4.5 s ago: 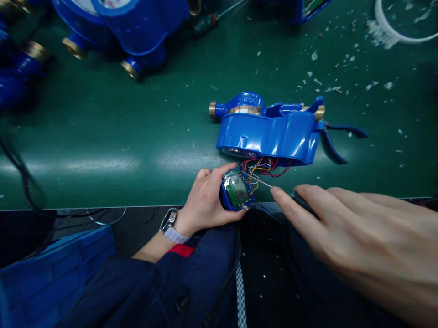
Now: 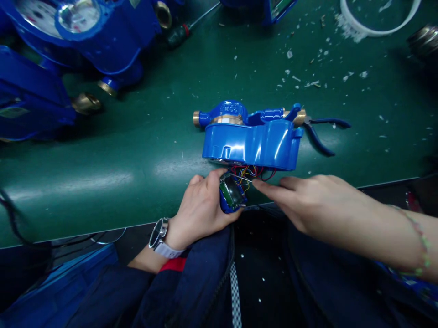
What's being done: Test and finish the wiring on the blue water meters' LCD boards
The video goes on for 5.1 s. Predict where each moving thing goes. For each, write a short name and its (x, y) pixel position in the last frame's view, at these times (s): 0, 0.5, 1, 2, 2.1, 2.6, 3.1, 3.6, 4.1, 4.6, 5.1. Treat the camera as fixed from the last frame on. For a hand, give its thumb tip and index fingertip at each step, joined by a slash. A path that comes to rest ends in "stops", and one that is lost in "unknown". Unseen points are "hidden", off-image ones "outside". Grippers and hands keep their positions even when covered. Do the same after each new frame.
screwdriver with dark green handle: (265, 186) (265, 187) (268, 180) (330, 182) (334, 181) (388, 197) (416, 198) (367, 221) (294, 204) (294, 203) (347, 220)
left hand: (238, 203)/(228, 174) (238, 203)/(228, 171) (233, 207)/(228, 172) (251, 227)/(259, 179) (252, 227)/(259, 178) (258, 229)/(248, 161) (266, 239)/(245, 171) (259, 235)/(239, 172) (253, 226)/(245, 174) (252, 229)/(256, 185) (257, 228)/(248, 181)

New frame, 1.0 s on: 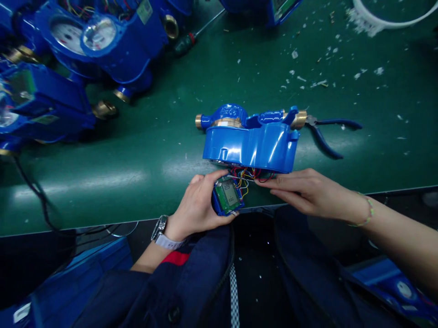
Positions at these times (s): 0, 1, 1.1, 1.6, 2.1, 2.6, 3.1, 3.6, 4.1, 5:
screwdriver with dark green handle: (264, 182) (313, 186) (316, 184) (359, 202) (390, 204) (349, 226) (287, 207) (285, 205) (332, 224) (318, 232)
left hand: (233, 208)/(228, 173) (247, 227)/(252, 180) (247, 228)/(251, 180) (252, 230)/(240, 163) (259, 241)/(239, 172) (256, 236)/(236, 174) (251, 227)/(244, 175) (249, 230)/(255, 186) (256, 230)/(247, 182) (256, 217)/(249, 186)
right hand: (274, 189)/(254, 185) (322, 184)/(289, 188) (320, 180)/(289, 186) (336, 197)/(312, 192) (361, 194)/(335, 183) (327, 215)/(325, 206) (285, 206)/(272, 197) (283, 205)/(270, 196) (326, 227)/(311, 207) (328, 241)/(298, 226)

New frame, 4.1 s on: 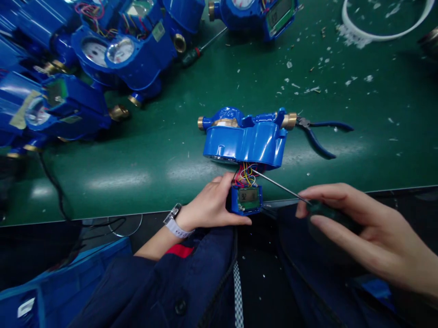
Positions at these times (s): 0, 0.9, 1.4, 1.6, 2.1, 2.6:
blue water meter with wired LCD board: (244, 149) (241, 148) (241, 148) (240, 147) (235, 151) (255, 124)
screwdriver with dark green handle: (306, 201) (301, 216) (297, 223) (302, 217) (358, 146) (356, 146)
left hand: (251, 223)/(245, 179) (253, 212)/(246, 182) (255, 210)/(246, 186) (255, 211)/(246, 185) (261, 200)/(252, 172) (295, 171)/(280, 136)
right hand: (312, 214)/(298, 196) (315, 230)/(288, 216) (329, 250)/(286, 224) (319, 237)/(289, 221) (368, 161)/(370, 138) outside

